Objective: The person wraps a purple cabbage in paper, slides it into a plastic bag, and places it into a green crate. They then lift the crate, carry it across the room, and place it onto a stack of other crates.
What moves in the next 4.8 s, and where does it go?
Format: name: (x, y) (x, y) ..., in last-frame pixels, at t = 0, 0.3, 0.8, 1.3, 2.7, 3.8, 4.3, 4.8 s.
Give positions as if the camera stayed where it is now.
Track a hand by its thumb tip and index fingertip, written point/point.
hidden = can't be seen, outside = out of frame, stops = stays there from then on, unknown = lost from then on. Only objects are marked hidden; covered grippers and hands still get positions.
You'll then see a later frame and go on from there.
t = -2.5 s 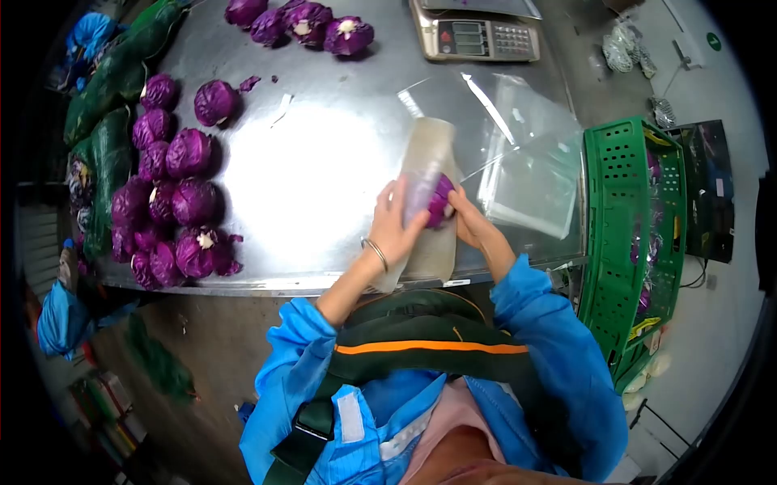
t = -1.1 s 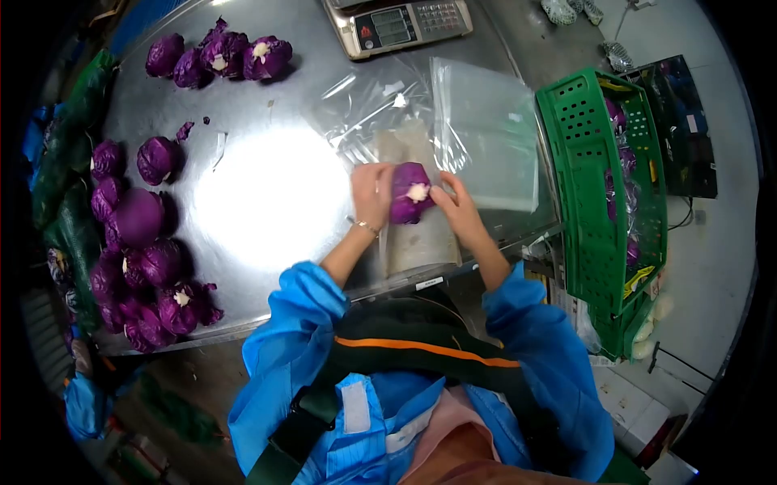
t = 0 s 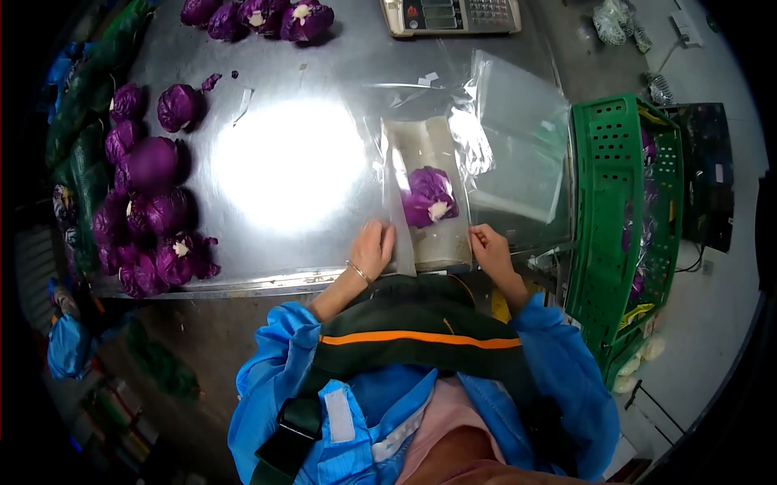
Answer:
purple cabbage: (429, 196) (427, 202) (419, 147) (390, 156) (364, 193) (378, 180) (350, 258) (379, 258)
stained translucent wrapping sheet: (425, 194) (424, 197) (457, 164) (573, 172) (504, 125) stops
clear plastic bag: (427, 182) (427, 186) (442, 176) (404, 146) (370, 235) (387, 188) (353, 258) (379, 255)
left hand: (388, 226)/(384, 221) (389, 245)/(389, 225) (394, 120)/(399, 112) (358, 216)/(350, 197) (344, 266)/(348, 271) (317, 186)/(319, 181) (311, 253)/(315, 264) (340, 249)/(354, 228)
right hand: (472, 233)/(472, 232) (464, 250)/(464, 250) (535, 163)/(527, 168) (670, 319)/(685, 311) (440, 380)/(441, 375) (461, 160)/(467, 148) (401, 241)/(411, 246) (427, 262)/(409, 230)

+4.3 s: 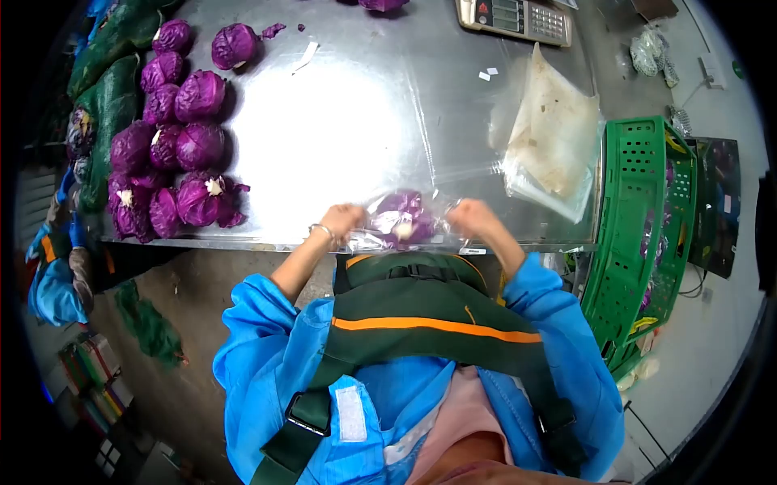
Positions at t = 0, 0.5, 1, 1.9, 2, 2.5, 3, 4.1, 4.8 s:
purple cabbage: (402, 218) (438, 218) (676, 295) hidden hidden hidden hidden (686, 308) hidden
clear plastic bag: (404, 219) (439, 217) (677, 294) hidden hidden hidden hidden (686, 308) hidden
left hand: (361, 209)/(361, 221) (399, 205)/(414, 188) (658, 402)/(653, 401) (594, 317)/(589, 304) (582, 316)/(580, 307) (539, 325)/(517, 317) (568, 328)/(531, 313) (554, 371)/(543, 365) (434, 344)/(494, 369)
right hand: (450, 211)/(460, 217) (487, 228)/(470, 196) (672, 303)/(671, 290) (609, 372)/(602, 376) (561, 357)/(557, 358) (367, 223)/(369, 224) (574, 387)/(563, 392) (572, 325)/(568, 327) (533, 405)/(526, 403)

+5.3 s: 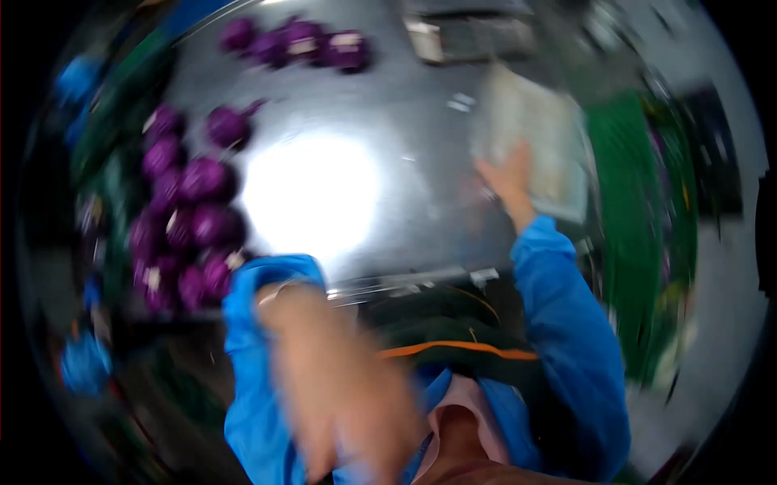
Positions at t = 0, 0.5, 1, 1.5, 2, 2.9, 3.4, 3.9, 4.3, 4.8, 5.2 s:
purple cabbage: (217, 226) (209, 220) (267, 206) (453, 181) (474, 192) (485, 204) (453, 205) stops
stained translucent wrapping sheet: (528, 133) (462, 192) (471, 183) (425, 181) (468, 173) (481, 209) (454, 206) stops
clear plastic bag: hidden hidden hidden hidden (439, 165) (439, 119) (431, 115) (436, 135) (432, 157) (434, 159) (432, 176)
left hand: (437, 327)/(462, 289) (227, 224)/(189, 210) (262, 215)/(245, 193) (451, 199)/(435, 157) (486, 208)/(478, 172) (446, 150)/(446, 146) (403, 155)/(388, 155) (416, 177)/(410, 177) (417, 189)/(400, 187) (415, 198)/(411, 202) (421, 219)/(413, 199)
right hand: (491, 159)/(518, 141) (423, 271)/(440, 272) (516, 182)/(523, 173) (467, 174)/(473, 168) (485, 172)/(476, 166) (497, 193)/(488, 178) (458, 150)/(460, 145) (466, 155)/(461, 151) (474, 179)/(467, 163) (482, 189)/(476, 196) (487, 208)/(486, 206)

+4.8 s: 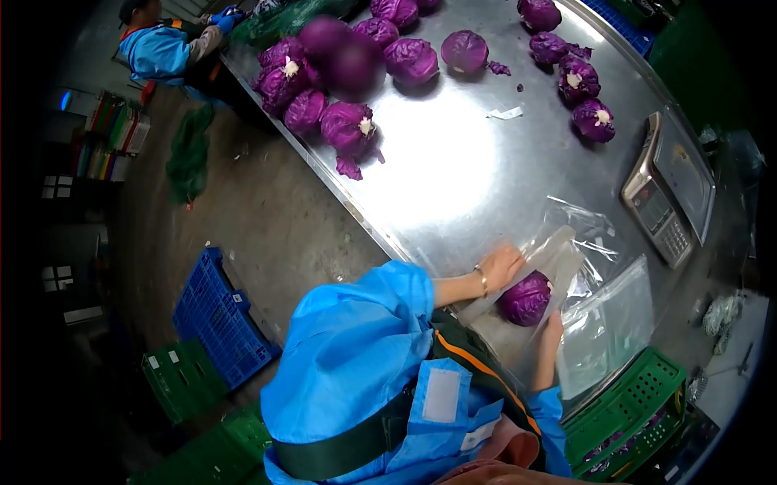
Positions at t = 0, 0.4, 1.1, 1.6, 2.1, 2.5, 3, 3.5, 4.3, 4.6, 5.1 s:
purple cabbage: (526, 297) (526, 297) (576, 252) (571, 223) (533, 266) (537, 267) (524, 263) (515, 260) stops
stained translucent wrapping sheet: (524, 297) (524, 297) (574, 274) (571, 271) (535, 296) (560, 273) (536, 222) (678, 262) (596, 259) stops
clear plastic bag: (559, 257) (546, 264) (573, 260) (572, 251) (537, 290) (538, 274) (528, 264) (520, 256) (493, 298) (494, 308) (498, 323)
left hand: (521, 262)/(515, 260) (507, 278)/(520, 261) (585, 218)/(588, 211) (577, 197)/(583, 192) (514, 267)/(516, 251) (481, 296)/(471, 290) (524, 239)/(528, 168) (527, 246)/(536, 233) (443, 303)/(432, 298) (460, 332)/(429, 326) (452, 327)/(441, 324)
right hand: (554, 310)/(544, 308) (542, 325)/(541, 322) (616, 294)/(607, 297) (620, 294)/(612, 297) (584, 321)/(583, 319) (625, 420)/(633, 407) (590, 226)/(600, 193) (699, 343)/(708, 331) (477, 326)/(479, 322) (435, 346)/(439, 338) (436, 350)/(446, 346)

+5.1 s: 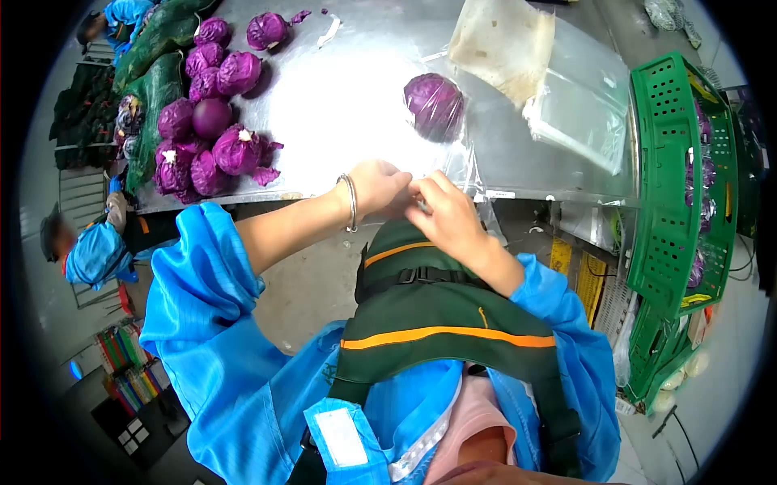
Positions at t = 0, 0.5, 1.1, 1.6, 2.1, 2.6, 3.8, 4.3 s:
purple cabbage: (433, 104) (433, 104) (433, 104) (433, 104) (420, 116) (399, 128) (716, 252) (692, 249)
clear plastic bag: (439, 136) (441, 146) (436, 134) (435, 138) (430, 129) (390, 103) (725, 238) (701, 248)
left hand: (410, 178)/(406, 188) (417, 182)/(415, 191) (418, 178)/(421, 193) (381, 195)/(376, 182) (366, 76)/(376, 85) (335, 80)/(343, 88) (647, 156)/(673, 146) (628, 130)/(641, 128)
right hand: (412, 206)/(414, 194) (431, 206)/(436, 193) (437, 205)/(441, 194) (542, 275)/(539, 252) (545, 119)/(538, 118) (480, 114)/(478, 125) (731, 249)/(725, 219) (681, 249)/(674, 253)

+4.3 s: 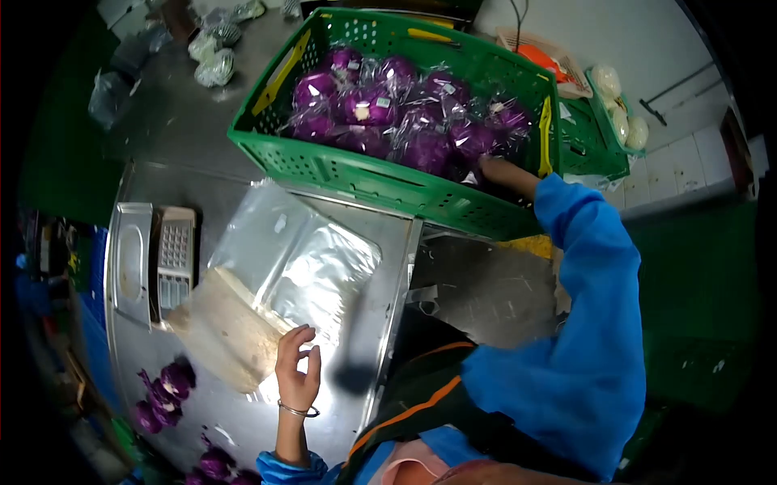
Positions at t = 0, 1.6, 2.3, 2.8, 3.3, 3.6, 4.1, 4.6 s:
purple cabbage: (476, 145) (350, 96) stops
clear plastic bag: (476, 145) (350, 95) stops
green crate with yellow handles: (401, 121) (478, 120) (483, 116) (457, 101) (461, 74) (438, 73) (438, 84) (427, 50)
left hand: (313, 350)/(310, 333) outside/(309, 6) (473, 20)/(474, 19) (499, 49)/(507, 54) (511, 29)/(504, 29) (472, 17)/(471, 22) (435, 18)/(450, 21) outside
right hand: (473, 167)/(478, 171) (613, 196)/(610, 187) (495, 175)/(503, 183) (326, 144)/(332, 152) (332, 140)/(332, 145) (326, 171)/(323, 168) (397, 196)/(400, 206) (385, 178)/(383, 182)

